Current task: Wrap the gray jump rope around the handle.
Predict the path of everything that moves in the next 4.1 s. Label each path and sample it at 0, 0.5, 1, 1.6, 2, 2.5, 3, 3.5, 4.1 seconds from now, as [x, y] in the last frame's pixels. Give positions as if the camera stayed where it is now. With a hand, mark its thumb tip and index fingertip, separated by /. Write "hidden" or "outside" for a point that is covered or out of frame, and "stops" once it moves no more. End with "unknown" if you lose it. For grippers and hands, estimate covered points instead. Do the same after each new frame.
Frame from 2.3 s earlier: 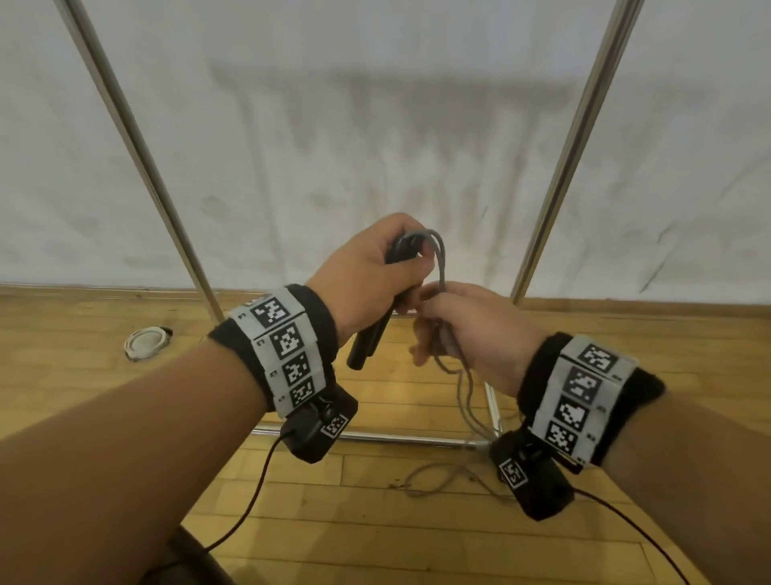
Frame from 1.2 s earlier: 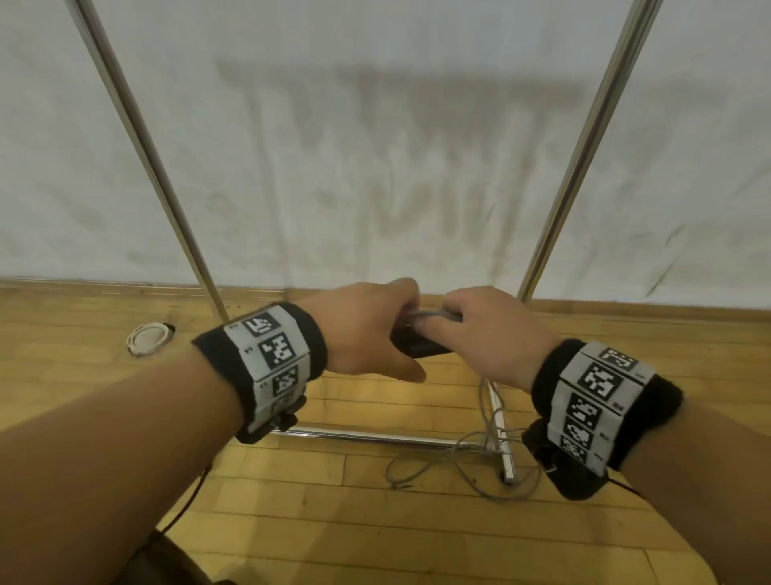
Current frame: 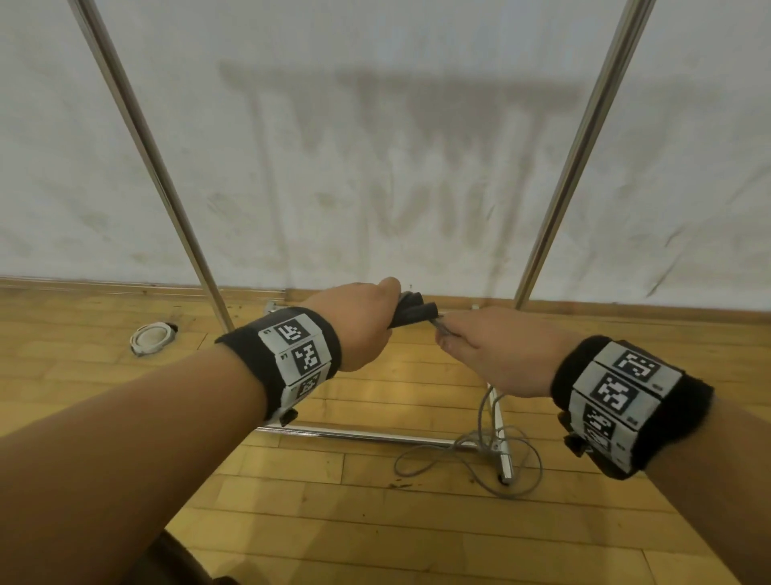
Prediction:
gray jump rope with black handles: [407, 314] [408, 325] [444, 360] [391, 329] [406, 342] [419, 328] [435, 363] [429, 289] [444, 352]
left hand: [390, 322]/[387, 306] [379, 342]/[390, 319] [443, 364]/[451, 345] [359, 335]/[377, 330] [396, 352]/[394, 353] [420, 352]/[423, 344] [401, 357]/[423, 353] [433, 300]/[422, 301] [449, 350]/[449, 342]
right hand: [439, 332]/[450, 352] [438, 346]/[439, 359] [456, 319]/[461, 335] [414, 347]/[440, 371] [455, 328]/[472, 349] [424, 372]/[398, 333] [428, 346]/[443, 354] [455, 303]/[455, 333] [463, 303]/[471, 329]

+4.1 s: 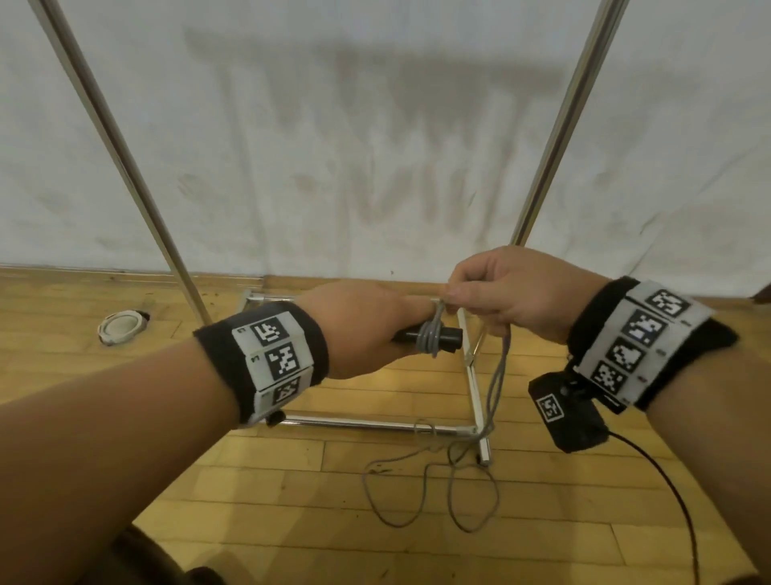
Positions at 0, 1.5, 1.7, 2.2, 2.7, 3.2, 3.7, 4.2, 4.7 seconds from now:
gray jump rope with black handles: [422, 338] [384, 364] [419, 363] [426, 270] [400, 262] [403, 269] [436, 351] [346, 262] [366, 232]
left hand: [427, 336]/[428, 328] [364, 344]/[360, 356] [403, 345]/[395, 349] [391, 293]/[383, 224] [412, 333]/[413, 314] [421, 256]/[407, 281] [421, 382]/[419, 358] [358, 293]/[351, 292] [365, 231]/[364, 257]
right hand: [442, 288]/[450, 314] [383, 368]/[397, 378] [403, 337]/[426, 334] [425, 273]/[425, 291] [389, 283]/[413, 303] [406, 280]/[416, 314] [425, 349]/[434, 359] [384, 319]/[396, 338] [418, 351]/[434, 384]

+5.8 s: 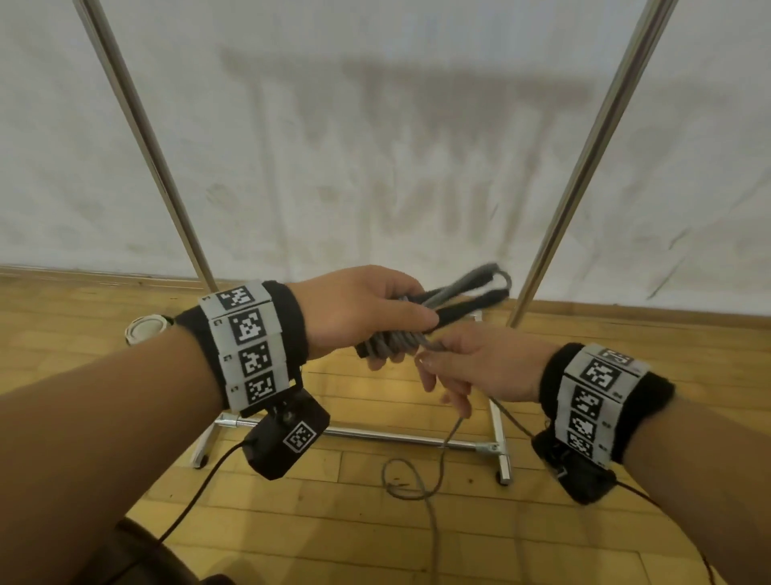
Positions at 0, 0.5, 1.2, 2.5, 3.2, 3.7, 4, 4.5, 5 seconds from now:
gray jump rope with black handles: [431, 311] [409, 339] [419, 295] [374, 291] [418, 334] [393, 303] [405, 284] [446, 379] [403, 283]
left hand: [434, 323]/[431, 327] [408, 351]/[400, 360] [421, 266]/[424, 299] [386, 285]/[377, 297] [426, 344]/[417, 349] [412, 294]/[409, 300] [428, 252]/[426, 278] [446, 379]/[432, 379] [412, 254]/[424, 275]
right hand: [421, 357]/[430, 384] [418, 334]/[441, 362] [436, 336]/[437, 356] [452, 386]/[458, 336] [447, 352]/[451, 369] [432, 292]/[451, 322] [445, 311]/[453, 336] [447, 329]/[470, 338] [456, 310]/[459, 334]

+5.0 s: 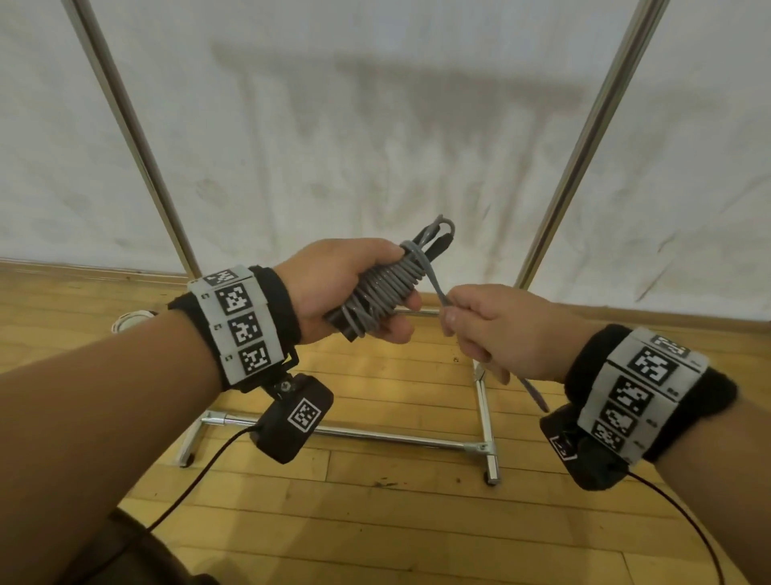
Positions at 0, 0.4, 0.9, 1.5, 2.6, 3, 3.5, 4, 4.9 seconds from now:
gray jump rope with black handles: [390, 282] [427, 387] [380, 317] [434, 390] [371, 346] [385, 328] [389, 319] [396, 316] [396, 319]
left hand: [400, 253]/[412, 274] [466, 378]/[450, 382] [401, 282]/[407, 292] [456, 405]/[439, 402] [428, 312]/[416, 310] [420, 255]/[419, 293] [415, 246]/[423, 277] [420, 248]/[416, 288] [416, 238]/[428, 283]
right hand: [443, 310]/[446, 334] [445, 370]/[447, 378] [421, 296]/[423, 324] [458, 385]/[443, 385] [420, 295]/[426, 275] [415, 294]/[420, 277] [426, 272]/[420, 253] [432, 261]/[419, 247] [429, 268]/[426, 251]

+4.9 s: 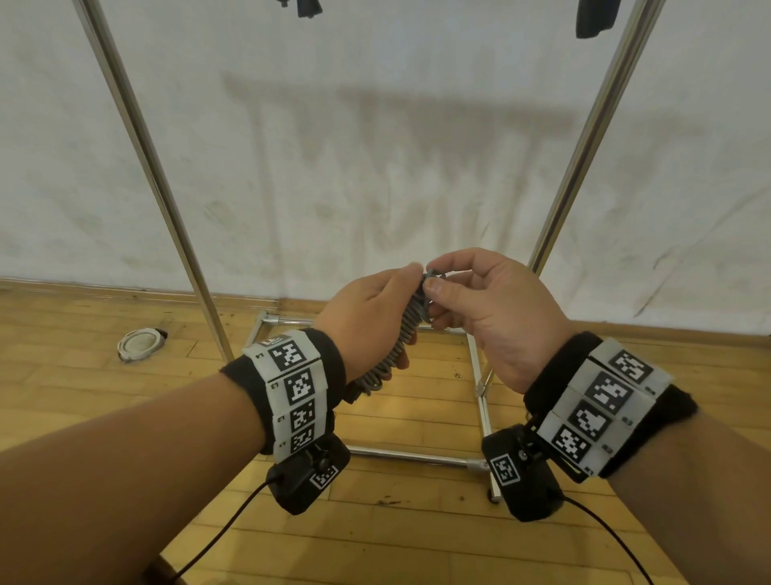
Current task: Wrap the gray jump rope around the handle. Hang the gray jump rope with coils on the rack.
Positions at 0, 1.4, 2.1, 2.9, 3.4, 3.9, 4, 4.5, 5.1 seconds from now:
gray jump rope with black handles: [399, 335] [409, 311] [407, 355] [393, 349] [397, 357] [409, 346] [417, 329] [429, 336] [390, 331]
left hand: [417, 259]/[429, 301] [409, 323]/[399, 298] [448, 280]/[454, 309] [434, 306]/[441, 299] [451, 286]/[440, 327] [450, 277]/[442, 297] [450, 271]/[446, 282] [439, 266]/[447, 281] [414, 253]/[415, 261]
right hand: [430, 287]/[427, 271] [480, 285]/[472, 267] [475, 242]/[455, 249] [458, 257]/[441, 261] [448, 264]/[437, 288] [453, 249]/[442, 266] [451, 255]/[435, 259] [449, 264]/[437, 274] [445, 254]/[431, 263]

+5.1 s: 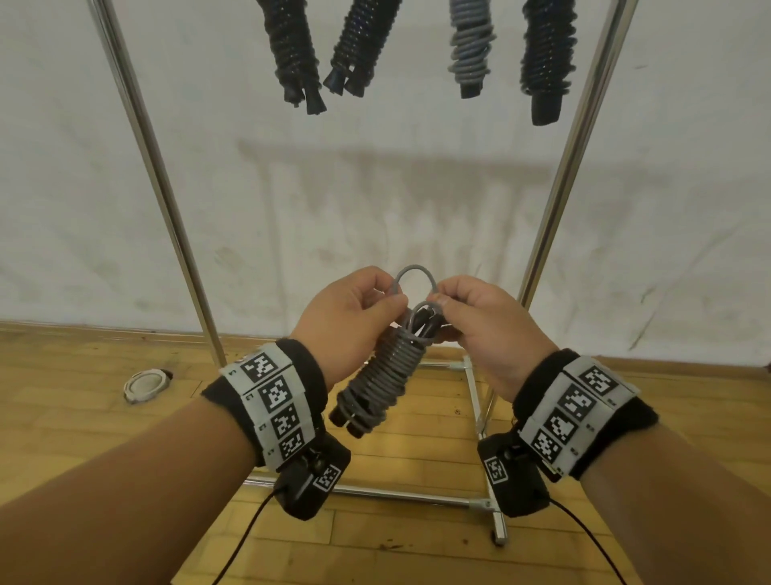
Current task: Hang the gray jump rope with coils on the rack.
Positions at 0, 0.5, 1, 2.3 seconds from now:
gray jump rope with black handles: [387, 369] [356, 324] [207, 68] [202, 8]
left hand: [406, 299]/[407, 306] [360, 244]/[362, 249] outside outside
right hand: [434, 299]/[422, 307] [390, 229]/[385, 246] outside outside

